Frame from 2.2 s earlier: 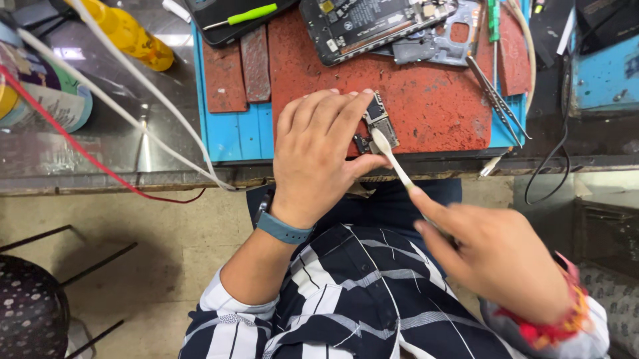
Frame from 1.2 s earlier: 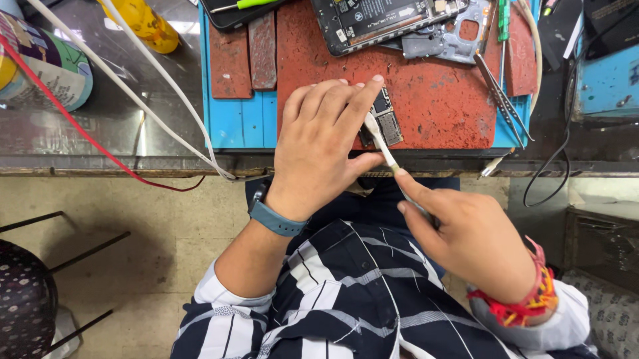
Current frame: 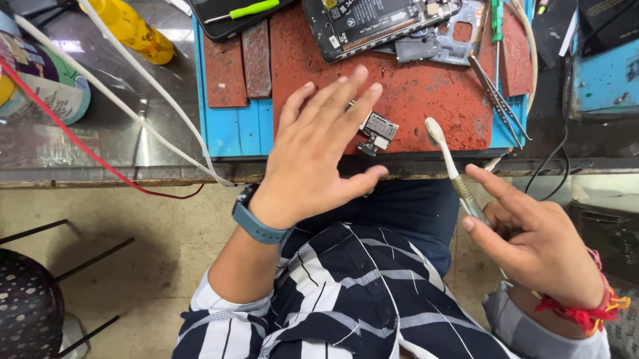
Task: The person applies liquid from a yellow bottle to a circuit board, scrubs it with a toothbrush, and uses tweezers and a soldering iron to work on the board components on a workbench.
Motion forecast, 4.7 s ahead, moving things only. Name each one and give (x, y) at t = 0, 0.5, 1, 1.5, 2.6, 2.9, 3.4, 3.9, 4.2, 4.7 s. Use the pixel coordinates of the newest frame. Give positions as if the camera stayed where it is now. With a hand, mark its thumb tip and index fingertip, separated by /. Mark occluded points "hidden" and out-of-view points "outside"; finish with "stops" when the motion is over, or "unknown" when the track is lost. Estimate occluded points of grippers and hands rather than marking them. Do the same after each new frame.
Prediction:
white toothbrush: (457, 182) (407, 174) (400, 169) (408, 176) (447, 151) (445, 146) (442, 145) (422, 138) (403, 169) (445, 149)
left hand: (380, 175)/(376, 90) (379, 155)/(365, 96) (379, 155)/(365, 93) (379, 155)/(366, 94) (373, 156)/(377, 102) (373, 155)/(377, 101) (375, 157)/(377, 104) (381, 159)/(363, 71) (383, 156)/(354, 71) (383, 167)/(373, 84)
right hand: (470, 231)/(469, 170) (416, 217)/(405, 167) (414, 219)/(400, 168) (412, 217)/(402, 168) (475, 182)/(442, 151) (488, 174)/(448, 146) (481, 168)/(440, 142) (466, 168)/(418, 137) (435, 203)/(399, 165) (457, 181)/(442, 144)

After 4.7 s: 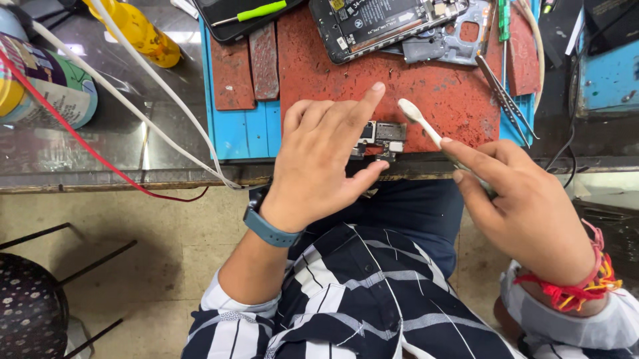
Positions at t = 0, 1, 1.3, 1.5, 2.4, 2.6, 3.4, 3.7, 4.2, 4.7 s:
white toothbrush: (447, 149) (415, 169) (413, 166) (395, 154) (410, 166) (437, 181) (435, 186) (409, 160) (413, 173) (409, 171)
small phone circuit board: (378, 137) (364, 107) (361, 108) (362, 106) (364, 110) (372, 122) stops
left hand: (386, 167)/(375, 85) (369, 154)/(358, 76) (371, 154)/(355, 75) (370, 154)/(356, 75) (370, 154)/(363, 82) (369, 161)/(374, 100) (386, 159)/(365, 83) (390, 157)/(359, 87) (388, 157)/(359, 82) (386, 157)/(360, 79)
right hand: (460, 181)/(445, 144) (430, 198)/(407, 166) (428, 194)/(405, 163) (420, 190)/(399, 158) (432, 198)/(409, 165) (456, 209)/(434, 176) (449, 216)/(436, 176) (420, 199)/(409, 163) (421, 213)/(409, 173) (418, 210)/(405, 169)

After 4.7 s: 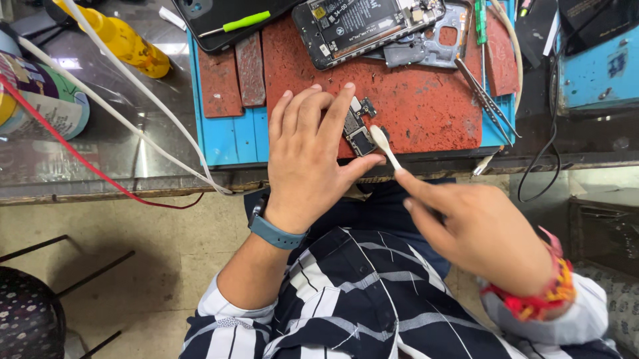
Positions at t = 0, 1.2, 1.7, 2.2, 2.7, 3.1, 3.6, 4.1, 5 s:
white toothbrush: (400, 173) (398, 172) (391, 164) (381, 142) (390, 164) (390, 162) (385, 147) (386, 142) (393, 178)
right hand: (410, 210)/(396, 171) (405, 209)/(394, 169) (401, 202)/(388, 163) (399, 189)/(381, 148) (399, 199)/(385, 156) (399, 199)/(383, 157) (392, 187)/(381, 146) (393, 185)/(385, 145) (408, 211)/(388, 168)

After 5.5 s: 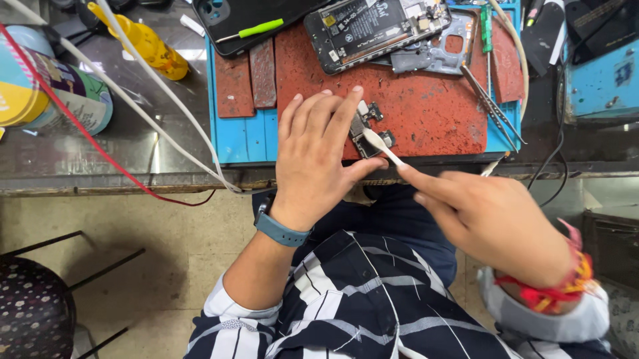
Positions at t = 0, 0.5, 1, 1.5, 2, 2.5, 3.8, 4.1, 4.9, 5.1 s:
white toothbrush: (404, 169) (412, 150) (413, 149) (431, 164) (413, 161) (415, 165) (454, 177) (444, 175) (443, 185) (439, 176)
small phone circuit board: (366, 131) (374, 128) stops
left hand: (382, 162)/(357, 86) (382, 167)/(356, 82) (373, 167)/(368, 92) (373, 168)/(369, 94) (372, 166)/(365, 92) (374, 168)/(363, 91) (379, 168)/(374, 100) (373, 164)/(379, 107) (397, 170)/(364, 94) (394, 166)/(366, 101)
right hand: (417, 200)/(396, 162) (451, 175)/(415, 146) (458, 172)/(417, 151) (466, 186)/(427, 162) (448, 188)/(413, 163) (447, 197)/(415, 170) (479, 200)/(455, 177) (464, 194)/(444, 160) (450, 200)/(440, 171) (449, 197)/(433, 172)

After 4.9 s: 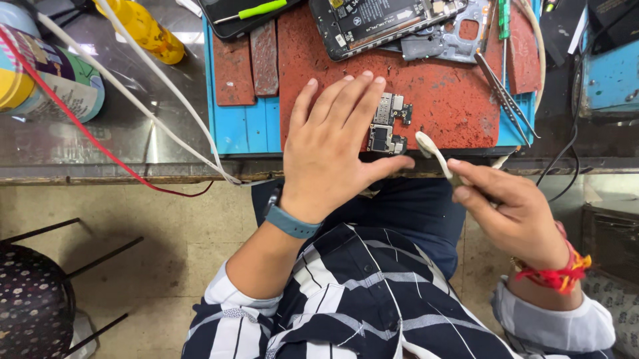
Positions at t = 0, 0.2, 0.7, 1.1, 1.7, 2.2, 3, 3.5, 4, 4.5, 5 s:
white toothbrush: (454, 179) (451, 170) (441, 156) (447, 154) (441, 150) (449, 155) (442, 154) (429, 140) (428, 134) (425, 132) (441, 136)
left hand: (408, 163)/(377, 81) (406, 158)/(379, 88) (406, 158)/(382, 89) (408, 157)/(384, 87) (407, 158)/(382, 88) (405, 157)/(383, 88) (408, 159)/(384, 88) (409, 156)/(383, 88) (406, 156)/(383, 88) (405, 156)/(384, 87) (395, 147)/(387, 97)
right hand: (461, 195)/(451, 164) (460, 192)/(446, 165) (474, 183)/(442, 157) (478, 184)/(446, 155) (474, 183)/(444, 151) (474, 184)/(450, 154) (452, 185)/(437, 152) (439, 174)/(425, 139) (433, 172)/(422, 137) (433, 166)/(422, 130) (462, 167)/(440, 136)

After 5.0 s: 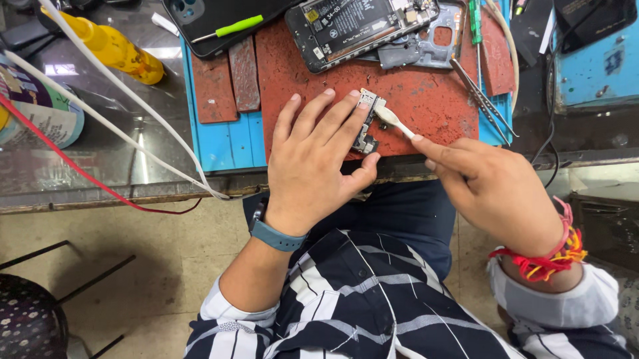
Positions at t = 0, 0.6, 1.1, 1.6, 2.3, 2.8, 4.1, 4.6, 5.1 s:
white toothbrush: (417, 141) (425, 143) (413, 133) (433, 141) (439, 145) (416, 148) (453, 105) (443, 95) (448, 101)
small phone circuit board: (367, 123) (366, 121) (367, 120) (368, 120) (371, 121) (370, 123) (356, 142) (350, 145) (351, 144)
left hand: (373, 154)/(362, 107) (368, 154)/(362, 107) (368, 153)/(362, 107) (368, 154)/(363, 108) (376, 156)/(363, 114) (374, 156)/(363, 115) (338, 116)/(337, 94) (353, 161)/(357, 107) (353, 166)/(359, 107)
right hand: (440, 170)/(417, 141) (444, 169)/(418, 141) (439, 163)/(414, 134) (451, 169)/(427, 139) (446, 175)/(435, 140) (425, 181)/(413, 148) (454, 142)/(452, 104) (451, 128)/(446, 93) (453, 129)/(454, 94)

